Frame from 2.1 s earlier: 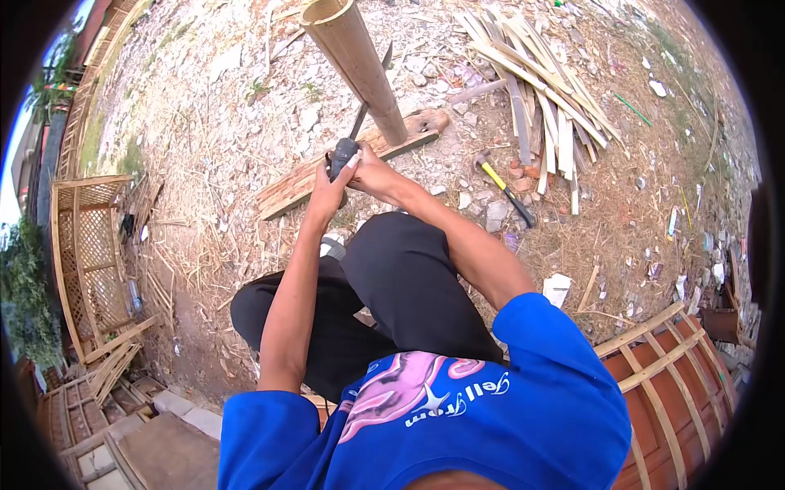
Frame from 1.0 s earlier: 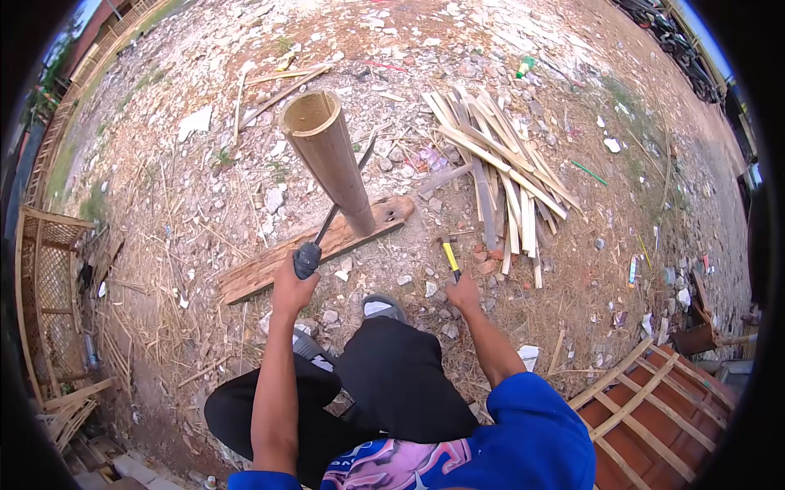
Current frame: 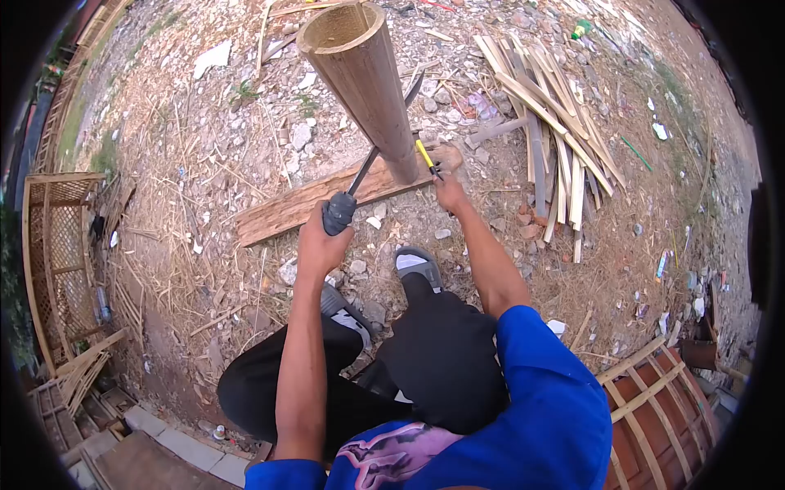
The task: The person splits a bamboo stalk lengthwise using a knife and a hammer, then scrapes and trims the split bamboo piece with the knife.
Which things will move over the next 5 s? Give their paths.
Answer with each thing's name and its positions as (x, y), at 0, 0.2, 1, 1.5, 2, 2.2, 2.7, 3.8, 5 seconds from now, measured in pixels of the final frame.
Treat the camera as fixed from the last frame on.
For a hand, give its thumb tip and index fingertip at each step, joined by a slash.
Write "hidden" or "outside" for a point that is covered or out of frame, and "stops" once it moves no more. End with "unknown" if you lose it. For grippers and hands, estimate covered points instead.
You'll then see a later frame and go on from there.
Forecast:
long knife with dark handle: (364, 169) (367, 166) (379, 194) (379, 190) (381, 188) (380, 187) (376, 177) (385, 193) (378, 185)
claw hammer with yellow and black handle: (428, 159) (438, 177) (582, 266) (680, 238) (478, 177) (477, 176) (444, 201) (504, 200) (462, 176)
bamboo stalk: (370, 98) (372, 102) (412, 140) (409, 137) (396, 129) (390, 125) (381, 124) (418, 157) (406, 129)
left hand: (349, 229)/(331, 205) (346, 230)/(326, 203) (349, 251)/(329, 212) (349, 248)/(333, 211) (350, 247)/(335, 217) (350, 245)/(335, 220) (348, 238)/(331, 217) (357, 249)/(336, 217) (348, 240)/(327, 205)
right hand: (433, 179)/(437, 181) (442, 199)/(445, 203) (553, 290)/(558, 291) (622, 267)/(620, 262) (444, 214)/(451, 210) (424, 201)/(431, 202) (383, 201)/(396, 202) (470, 186)/(481, 199) (465, 209)/(473, 211)

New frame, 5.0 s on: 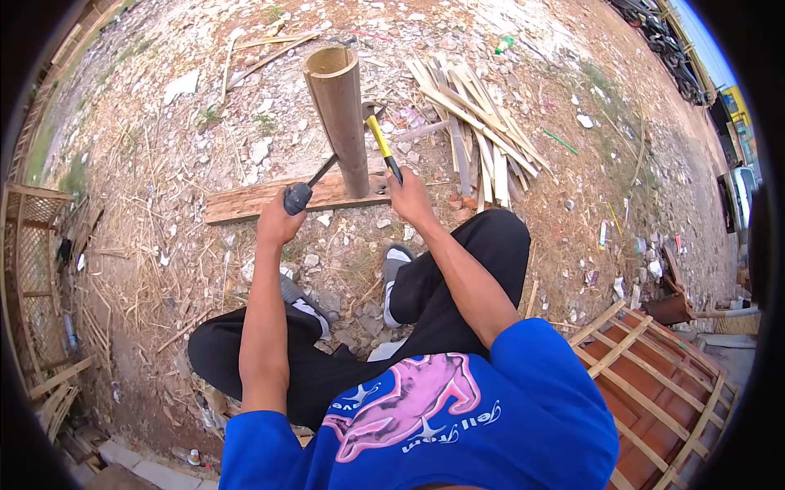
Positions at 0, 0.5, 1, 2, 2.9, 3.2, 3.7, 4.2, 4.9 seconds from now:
claw hammer with yellow and black handle: (384, 147) (390, 137) (401, 132) (415, 115) (396, 144) (405, 79) (405, 145) (400, 143) (398, 143)
bamboo stalk: (343, 125) (342, 123) (351, 123) (347, 124) (341, 119) (341, 126) (360, 123) (337, 121) (346, 116)
right hand: (390, 174)/(398, 178) (398, 164)/(407, 171) (408, 151)/(419, 162) (413, 150)/(420, 160) (407, 170)/(415, 180) (416, 113)/(426, 133) (414, 169)/(423, 180) (416, 164)/(423, 169) (407, 170)/(414, 178)

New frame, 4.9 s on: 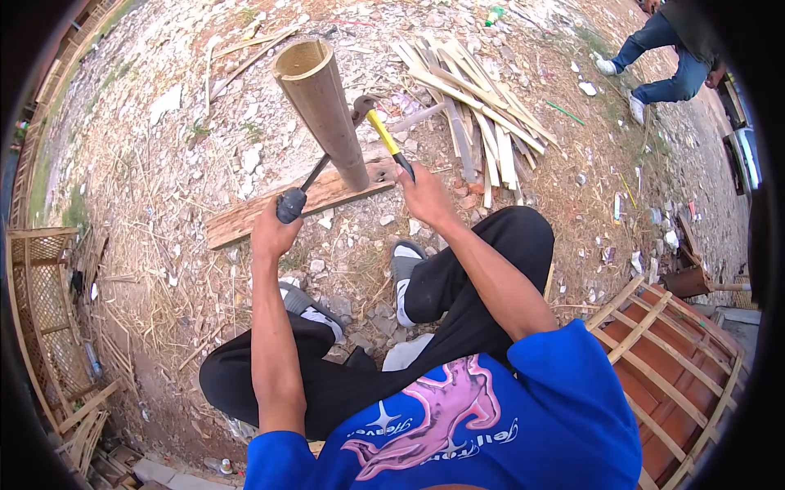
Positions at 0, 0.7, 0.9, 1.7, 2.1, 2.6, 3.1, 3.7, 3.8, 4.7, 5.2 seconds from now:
claw hammer with yellow and black handle: (388, 140) (403, 60) (394, 138) (385, 147) (384, 149) (380, 147) (378, 147) (377, 147) (377, 148) (375, 147) (416, 69)
bamboo stalk: (328, 116) (330, 118) (328, 117) (336, 125) (334, 123) (330, 122) (326, 124) (325, 122) (324, 121) (323, 124) (313, 124)
right hand: (401, 169)/(410, 175) (410, 98)/(417, 114) (410, 157)/(417, 163) (392, 187)/(405, 177) (388, 191)/(401, 176) (383, 193)/(398, 182) (382, 192)/(395, 179) (381, 192)/(395, 181) (381, 192)/(395, 182) (383, 190)/(394, 178) (406, 113)/(410, 122)

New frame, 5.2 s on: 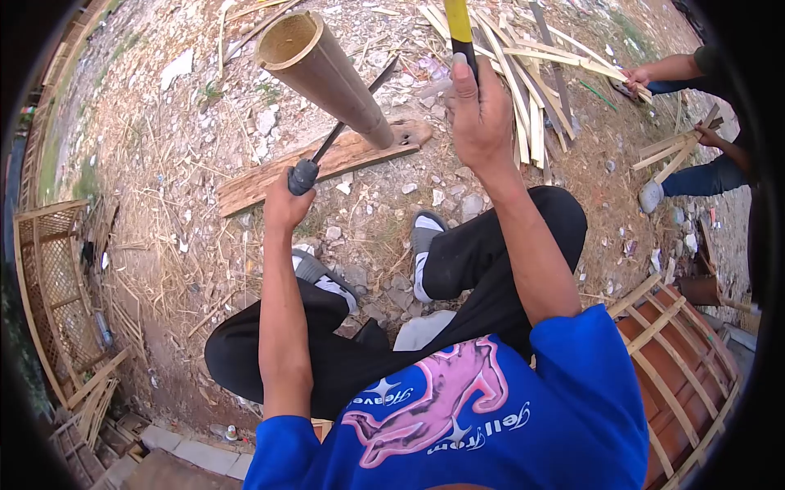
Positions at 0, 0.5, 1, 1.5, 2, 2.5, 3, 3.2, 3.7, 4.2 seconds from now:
claw hammer with yellow and black handle: (459, 27) (417, 76) (451, 23) (420, 93) (508, 22) (416, 106) (434, 114) (441, 99) (413, 103) (445, 111)
bamboo stalk: (334, 83) (331, 79) (347, 77) (361, 78) (356, 85) (357, 84) (357, 83) (338, 83) (360, 81) (356, 80)
left hand: (311, 190)/(298, 173) (308, 186)/(291, 165) (308, 185)/(291, 160) (314, 185)/(295, 156) (311, 186)/(296, 166) (310, 183)/(296, 161) (314, 182)/(300, 160) (312, 179)/(296, 158) (302, 181)/(288, 154) (307, 183)/(288, 156)
right hand: (447, 74)/(449, 86) (434, 118)/(444, 126) (449, 65)/(450, 78) (433, 132)/(443, 140) (462, 68)/(458, 86) (432, 134)/(443, 141) (447, 133)/(454, 145) (447, 135)/(457, 145) (427, 131)/(437, 141) (450, 140)/(459, 149)

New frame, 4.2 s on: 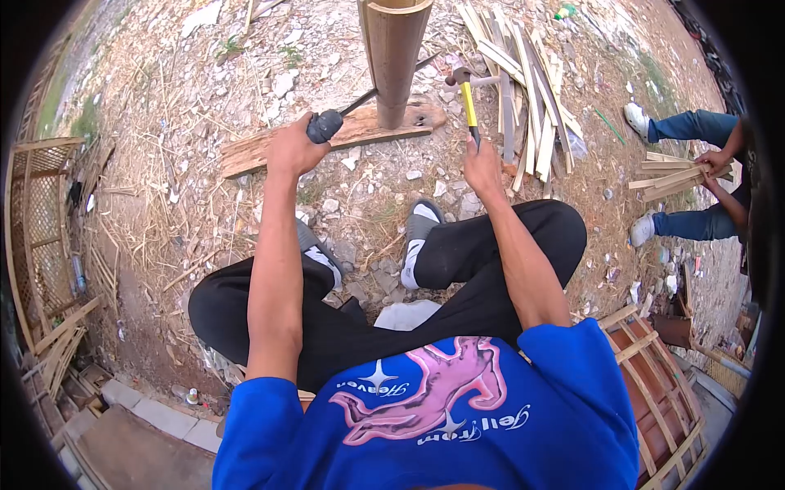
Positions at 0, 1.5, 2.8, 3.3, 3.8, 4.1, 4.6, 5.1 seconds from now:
long knife with dark handle: (361, 100) (350, 105) (366, 119) (364, 123) (367, 128) (366, 135) (368, 136) (365, 143)
claw hammer with yellow and black handle: (470, 108) (464, 44) (451, 114) (440, 145) (429, 117) (444, 119) (456, 137) (446, 165)
bamboo stalk: (394, 59) (367, 62) (390, 57) (372, 55) (403, 65) (395, 73) (395, 60) (437, 69)
left hand: (323, 148)/(309, 118) (316, 151)/(305, 125) (337, 161)/(326, 144) (339, 167)/(326, 151) (341, 171)/(329, 152) (341, 176)/(329, 159) (345, 177)/(333, 163) (348, 182)/(336, 167)
right hand: (469, 135)/(474, 145) (463, 73)/(461, 88) (454, 140)/(460, 149) (446, 162)/(456, 167) (438, 141)/(446, 146) (448, 145)/(455, 153) (449, 162)/(459, 167) (414, 31)/outside

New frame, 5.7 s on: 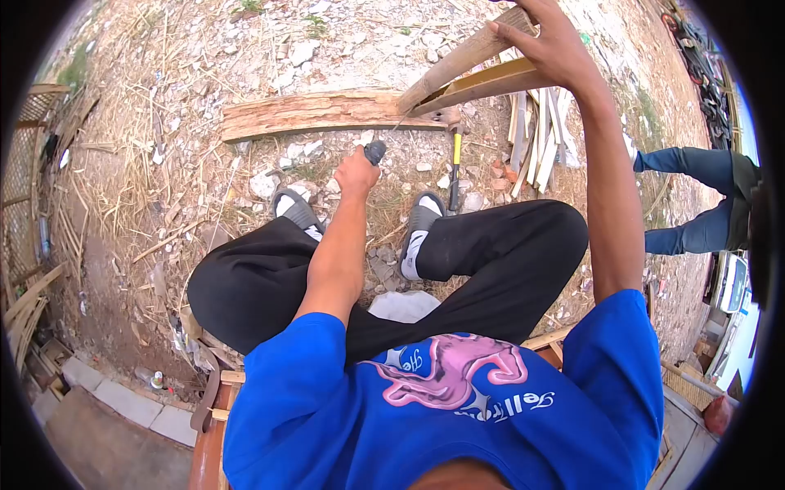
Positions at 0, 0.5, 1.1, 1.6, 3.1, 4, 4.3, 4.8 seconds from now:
long knife with dark handle: (392, 130) (371, 125) (129, 246) hidden hidden hidden hidden hidden
bamboo stalk: (488, 83) (499, 88) (496, 100) (494, 110) (524, 133) (536, 138) (533, 135) (526, 127)
split bamboo half: (460, 61) (463, 57) (456, 73) (455, 84) (383, 105) (248, 63) (232, 74) (281, 83)
left hand: (373, 169)/(361, 156) (330, 164)/(319, 146) (158, 280)/(151, 287) (280, 329)/(277, 331) (437, 104)/(384, 34) (259, 48)/(201, 47) (251, 92)/(236, 47) (264, 131)/(296, 116)
right hand: (498, 28)/(493, 2) (498, 20)/(498, 3) (461, 31)/(484, 12) (469, 50)/(487, 30) (544, 40)/(545, 38) (553, 69)/(556, 73) (551, 58)/(553, 61) (580, 79)/(577, 82)

